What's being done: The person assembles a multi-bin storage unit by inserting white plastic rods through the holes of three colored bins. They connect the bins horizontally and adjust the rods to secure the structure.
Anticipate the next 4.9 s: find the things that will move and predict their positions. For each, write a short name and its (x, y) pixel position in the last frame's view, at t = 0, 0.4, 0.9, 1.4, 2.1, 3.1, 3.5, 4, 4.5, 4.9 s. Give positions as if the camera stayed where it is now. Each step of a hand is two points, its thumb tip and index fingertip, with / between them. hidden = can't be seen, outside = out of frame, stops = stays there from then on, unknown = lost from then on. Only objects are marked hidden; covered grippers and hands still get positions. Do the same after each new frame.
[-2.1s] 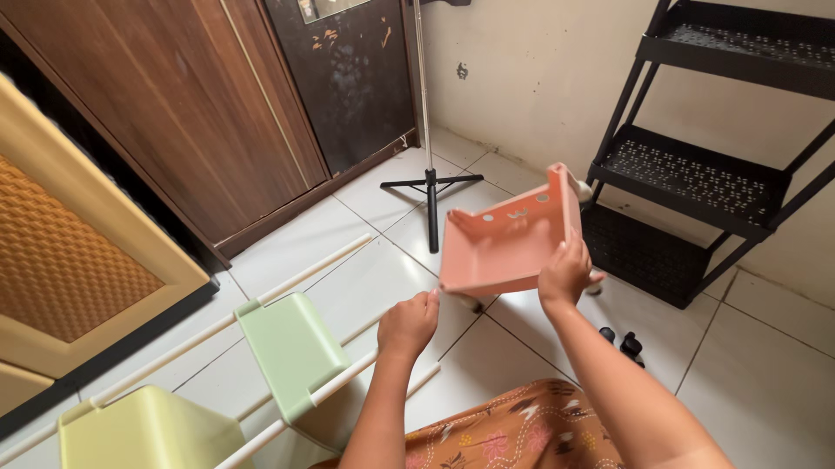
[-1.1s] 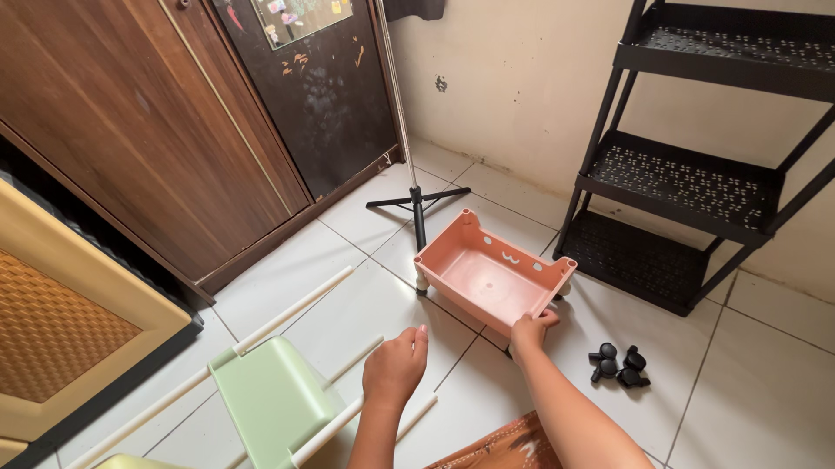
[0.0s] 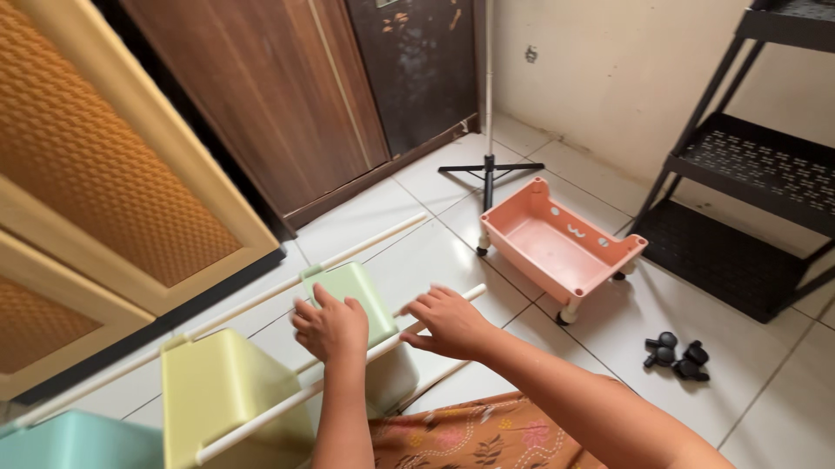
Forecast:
three-bin rack with white rods: (232, 391) (248, 388) (259, 377) (257, 377) stops
short white plastic rod: (433, 319) (447, 316) (458, 318) (456, 318) stops
left hand: (347, 299)/(316, 286) (367, 293)/(336, 277) (378, 287)/(349, 275) stops
right hand: (403, 337)/(405, 316) (419, 339)/(429, 325) (424, 336)/(444, 326) (416, 345)/(431, 327) (409, 351)/(410, 308) (416, 344)/(420, 306) (437, 335)/(466, 321) (435, 336)/(476, 328) (431, 334)/(479, 334) (432, 334)/(482, 332)

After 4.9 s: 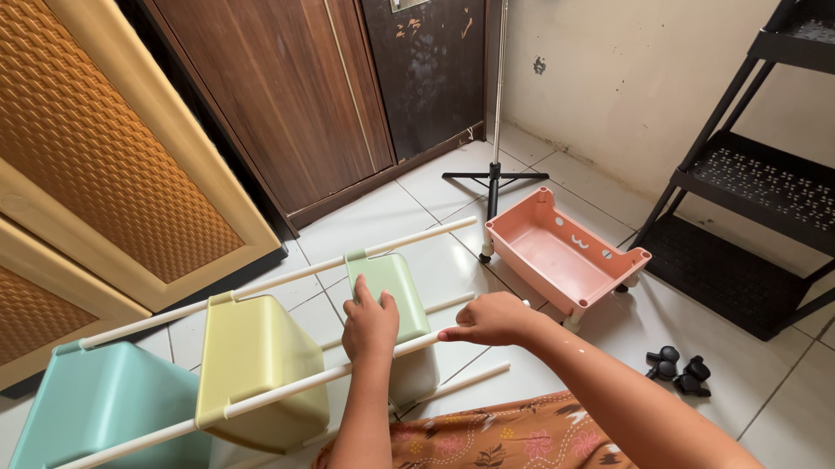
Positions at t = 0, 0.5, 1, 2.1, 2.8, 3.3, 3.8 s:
right hand: (440, 337)/(490, 337) (440, 339)/(487, 340) (441, 337)/(491, 333) (441, 339)/(487, 339) (442, 337)/(468, 330) (435, 348)/(463, 331) (432, 345)/(479, 341)

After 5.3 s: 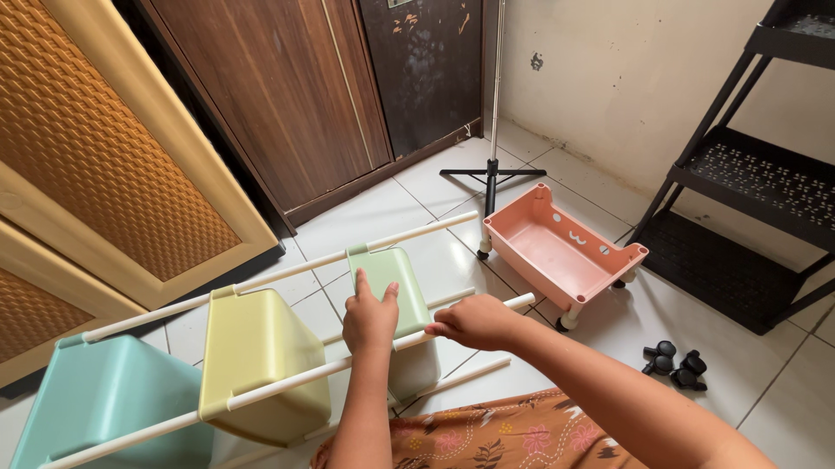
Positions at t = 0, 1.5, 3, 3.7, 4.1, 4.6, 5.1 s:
three-bin rack with white rods: (262, 363) (262, 364) (288, 333) stops
short white plastic rod: (467, 322) (469, 320) (482, 290) stops
left hand: (394, 286)/(357, 271) (395, 284)/(358, 270) (415, 259)/(378, 245) stops
right hand: (428, 330)/(452, 334) (409, 348)/(444, 342) (431, 313)/(428, 288) stops

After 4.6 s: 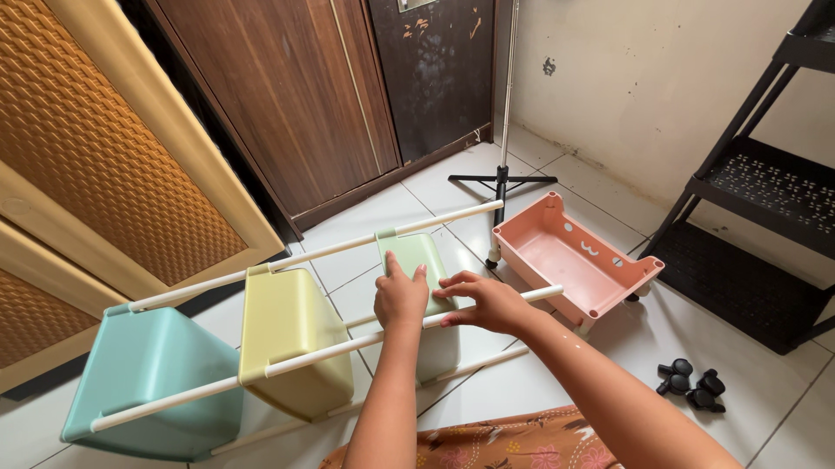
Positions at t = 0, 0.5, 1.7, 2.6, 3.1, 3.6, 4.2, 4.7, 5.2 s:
short white plastic rod: (493, 306) (495, 304) (496, 304) (542, 273) (546, 291) (541, 319) (551, 297) (596, 286) (657, 327)
left hand: (422, 268)/(386, 253) (422, 268)/(386, 253) (422, 268)/(386, 254) (435, 277)/(439, 267) (512, 329)/(507, 323) (515, 336)/(506, 355) (525, 325)/(529, 359) (570, 310)/(588, 343) (650, 347)/(646, 348)
right hand: (443, 326)/(437, 297) (444, 325)/(437, 297) (448, 307)/(439, 294) (550, 254)/(545, 240) (595, 219)/(562, 233) (585, 247)/(586, 279) (592, 240)/(557, 252) (595, 279)/(576, 303) (738, 353)/(736, 348)

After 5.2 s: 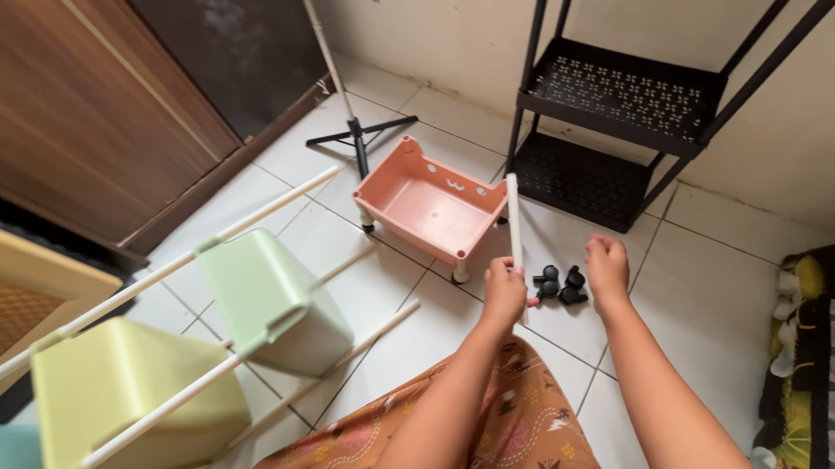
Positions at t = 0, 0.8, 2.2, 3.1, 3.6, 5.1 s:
three-bin rack with white rods: (137, 397) (137, 397) (168, 398) (175, 403) (177, 396) (178, 393)
short white plastic rod: (517, 248) (534, 266) (569, 286) stops
bunch of black caster wheels: (560, 285) (563, 276) (606, 290) stops
left hand: (520, 265)/(518, 265) (528, 288)/(522, 278) (292, 292)/(245, 282) (281, 286)/(257, 285) (288, 244)/(284, 255) (285, 244)/(286, 258)
right hand: (594, 242)/(593, 237) (538, 296)/(542, 277) (404, 283)/(409, 245) (301, 254)/(296, 224) (300, 254)/(313, 242) (338, 248)/(330, 246)

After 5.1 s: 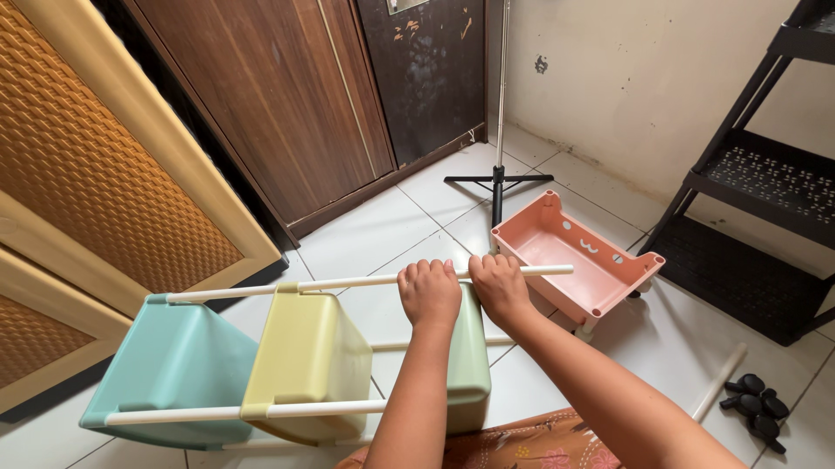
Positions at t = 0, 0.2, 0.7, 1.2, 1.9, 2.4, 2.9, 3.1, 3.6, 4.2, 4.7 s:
right hand: (486, 279)/(481, 275) (486, 273)/(484, 275) (490, 283)/(487, 282) (488, 281)/(484, 281) (480, 279)/(471, 264) (444, 272)/(447, 254) stops

